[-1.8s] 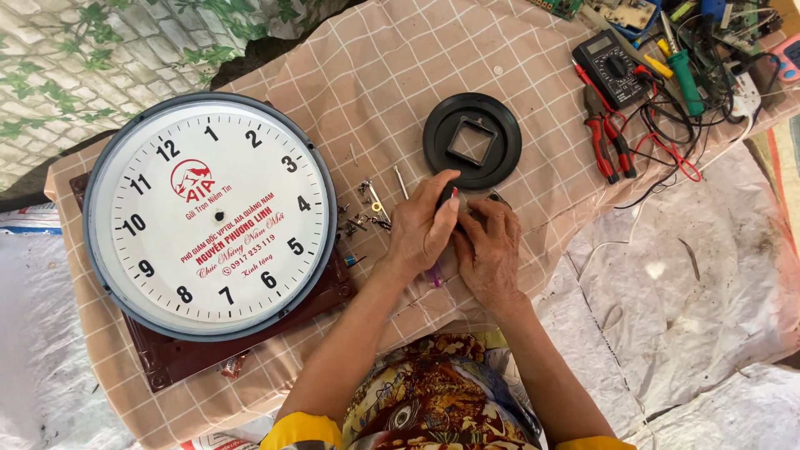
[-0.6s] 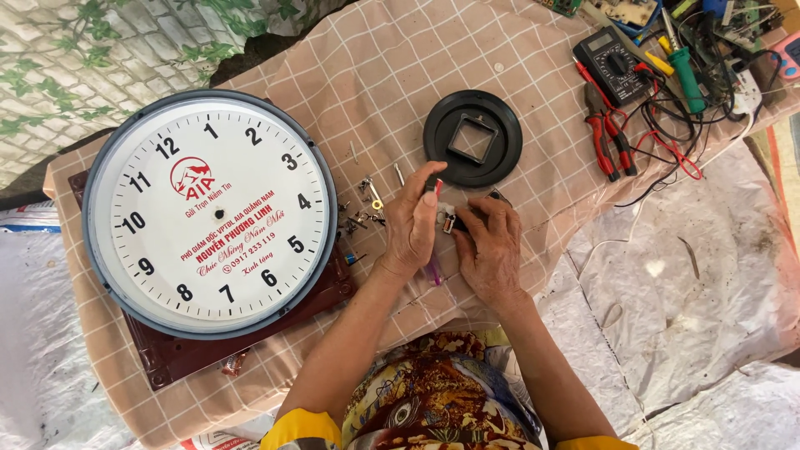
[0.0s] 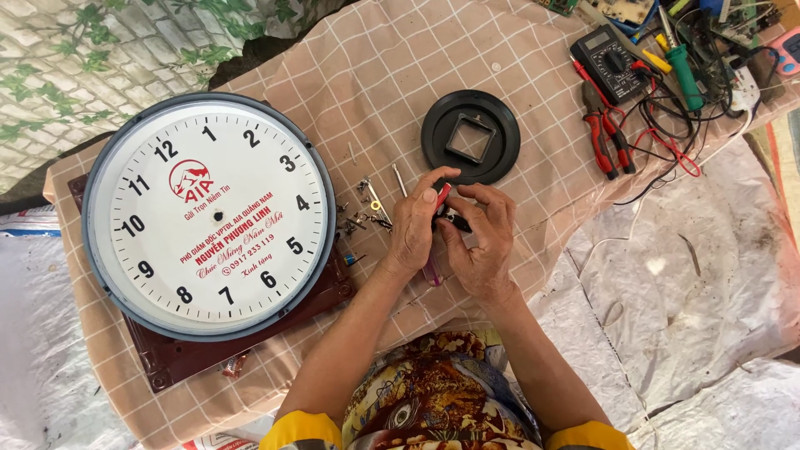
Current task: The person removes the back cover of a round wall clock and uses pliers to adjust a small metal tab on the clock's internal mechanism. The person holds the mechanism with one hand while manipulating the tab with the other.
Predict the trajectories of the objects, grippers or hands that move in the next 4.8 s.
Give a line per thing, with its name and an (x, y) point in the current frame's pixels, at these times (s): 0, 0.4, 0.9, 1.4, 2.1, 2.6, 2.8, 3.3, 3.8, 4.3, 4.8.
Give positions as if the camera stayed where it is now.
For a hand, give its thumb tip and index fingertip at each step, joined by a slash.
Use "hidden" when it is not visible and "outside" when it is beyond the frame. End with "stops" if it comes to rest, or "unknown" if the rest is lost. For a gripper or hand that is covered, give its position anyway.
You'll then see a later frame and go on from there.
black square clock movement with red battery: (442, 201) (441, 201) (423, 194) (430, 201) (445, 202) (444, 202) (442, 200) (426, 199) (427, 194) (437, 201) (445, 201)
left hand: (429, 193)/(454, 170) (429, 195)/(452, 173) (406, 180)/(430, 162) (412, 180)/(441, 163) (436, 196)/(458, 167) (434, 196)/(455, 168) (429, 193)/(452, 164) (403, 176)/(435, 160) (401, 172)/(442, 157) (416, 177)/(451, 167) (423, 178)/(448, 150)
right hand: (436, 217)/(444, 197) (441, 212)/(447, 202) (459, 219)/(464, 206) (446, 218)/(449, 206) (433, 205)/(439, 202) (436, 210)/(442, 204) (440, 211)/(445, 203) (459, 222)/(465, 215) (444, 227)/(452, 216) (453, 208)/(458, 196) (454, 221)/(456, 209)

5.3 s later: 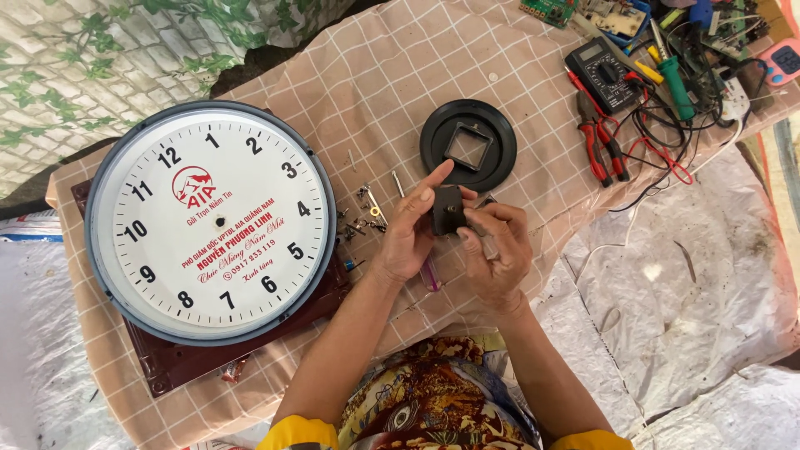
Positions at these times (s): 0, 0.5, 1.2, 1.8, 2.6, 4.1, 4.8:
black square clock movement with red battery: (449, 209) (445, 208) (436, 207) (445, 213) (499, 279) (471, 317) (456, 321)
red and black handled pliers: (596, 136) (596, 136) (602, 137) (622, 140) (543, 285) (507, 364) (484, 357)
left hand: (425, 193)/(445, 164) (424, 188)/(456, 171) (410, 181)/(451, 179) (422, 185)/(462, 185) (487, 240)/(521, 262) (456, 288)/(490, 296) (438, 292)/(473, 302)
right hand: (462, 228)/(467, 209) (472, 222)/(475, 206) (596, 171)/(610, 167) (644, 174)/(636, 176) (560, 341)/(544, 298) (518, 418)/(498, 395) (491, 382)/(484, 378)

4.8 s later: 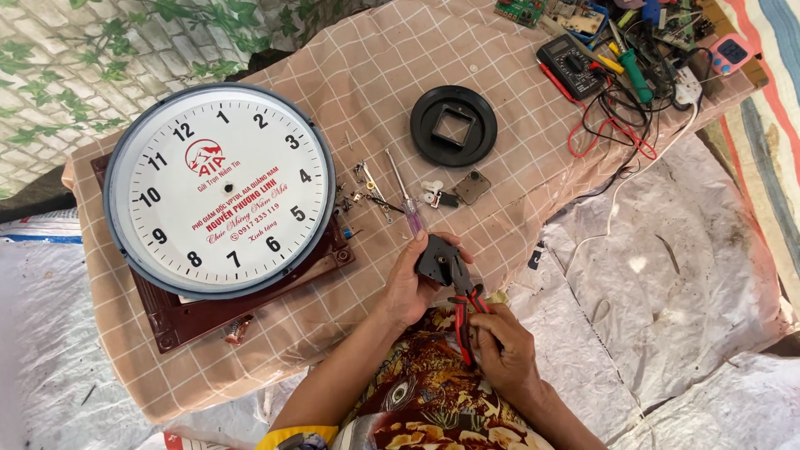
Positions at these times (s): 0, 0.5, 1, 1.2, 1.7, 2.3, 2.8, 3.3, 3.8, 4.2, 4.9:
black square clock movement with red battery: (439, 260) (440, 261) (448, 264) (450, 262) (444, 259) (445, 260) (454, 267) (459, 272) (456, 277) (454, 273) (454, 244)
red and black handled pliers: (468, 301) (465, 316) (470, 310) (466, 306) (458, 302) (458, 300) (474, 301) (482, 298) (492, 293) (493, 287) (475, 292)
left hand: (422, 234)/(453, 243) (424, 234)/(457, 243) (438, 241)/(467, 246) (443, 240)/(469, 241) (441, 237)/(462, 241) (444, 235)/(463, 243) (459, 240)/(476, 256) (470, 242)/(483, 261) (483, 250)/(484, 265) (489, 252)/(485, 262) (472, 248)/(479, 214)
right hand: (477, 328)/(469, 323) (466, 327)/(487, 294) (474, 316)/(483, 309) (473, 314)/(477, 310) (438, 333)/(459, 297) (443, 330)/(463, 277) (464, 323)/(482, 292) (470, 319)/(488, 291) (492, 307)/(508, 277) (497, 297)/(513, 266) (462, 325)/(469, 300)

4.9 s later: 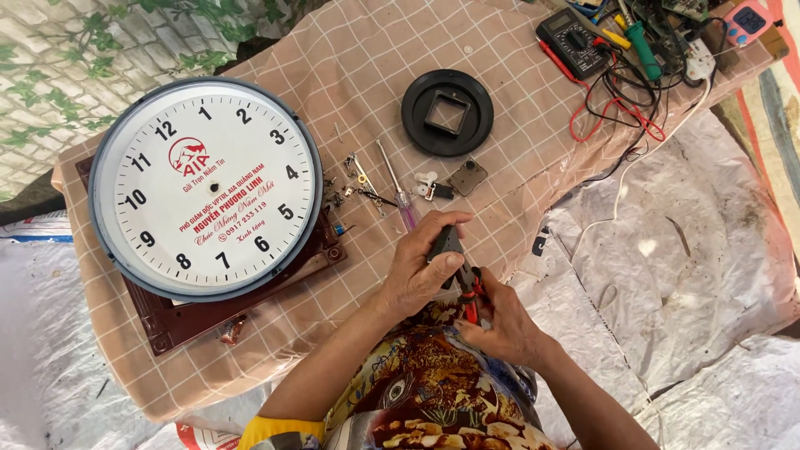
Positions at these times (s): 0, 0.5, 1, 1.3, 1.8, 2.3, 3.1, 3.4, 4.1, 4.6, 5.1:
black square clock movement with red battery: (445, 247) (435, 269) (443, 245) (443, 250) (446, 244) (447, 251) (444, 247) (447, 241) stops
red and black handled pliers: (471, 291) (470, 287) (473, 285) (470, 284) (476, 280) (476, 282) (473, 281) stops
left hand: (463, 253)/(471, 214) (465, 240)/(467, 268) (454, 276)/(460, 204) (443, 256)/(465, 212) (444, 295)/(464, 186) (440, 236)/(464, 219) (432, 237)/(460, 221) (448, 275)/(452, 206) (441, 257)/(449, 211) (447, 263)/(447, 204) (446, 273)/(449, 203)
right hand: (458, 325)/(466, 298) (465, 305)/(482, 274) (462, 325)/(469, 296) (460, 320)/(470, 292) (466, 313)/(483, 284) (464, 314)/(484, 282) (465, 309)/(484, 280) (469, 313)/(480, 286) stops

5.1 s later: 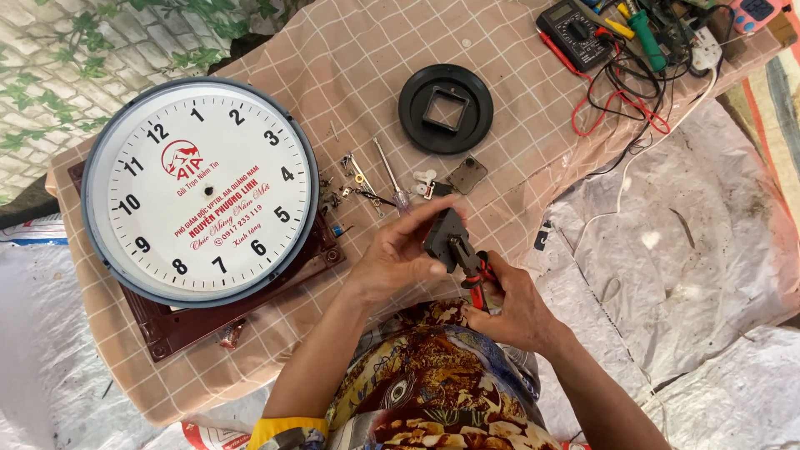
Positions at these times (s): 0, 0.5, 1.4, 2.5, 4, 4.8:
left hand: (447, 276)/(450, 204) (444, 283)/(451, 198) (426, 217)/(454, 221) (417, 212)/(453, 223) (424, 236)/(449, 216) (429, 218)/(455, 181)

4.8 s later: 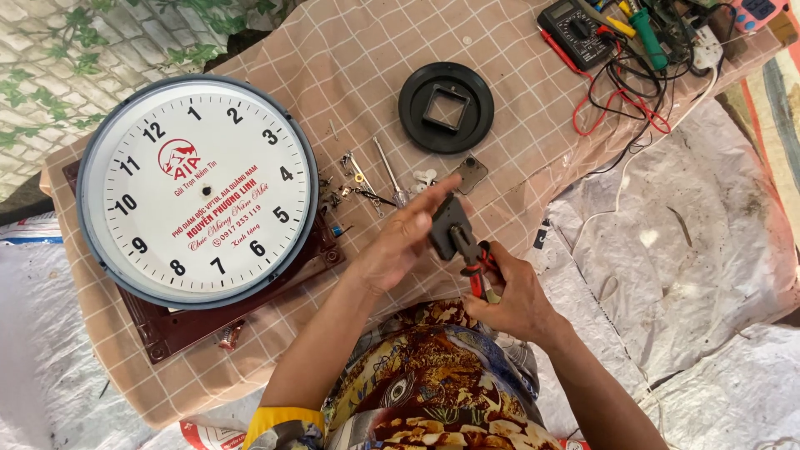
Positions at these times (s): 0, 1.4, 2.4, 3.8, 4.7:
black square clock movement with red battery: (449, 226) (522, 113) (489, 126) (474, 136) (469, 140)
red and black handled pliers: (476, 264) (529, 169) (508, 170) (494, 182) (511, 205)
left hand: (429, 219)/(455, 182) (508, 127)/(531, 68) (483, 86)/(511, 105) (465, 110)/(485, 113) (467, 161)/(471, 103)
right hand: (463, 301)/(477, 273) (511, 207)/(522, 186) (490, 203)/(514, 183) (483, 212)/(494, 194) (528, 194)/(493, 208)

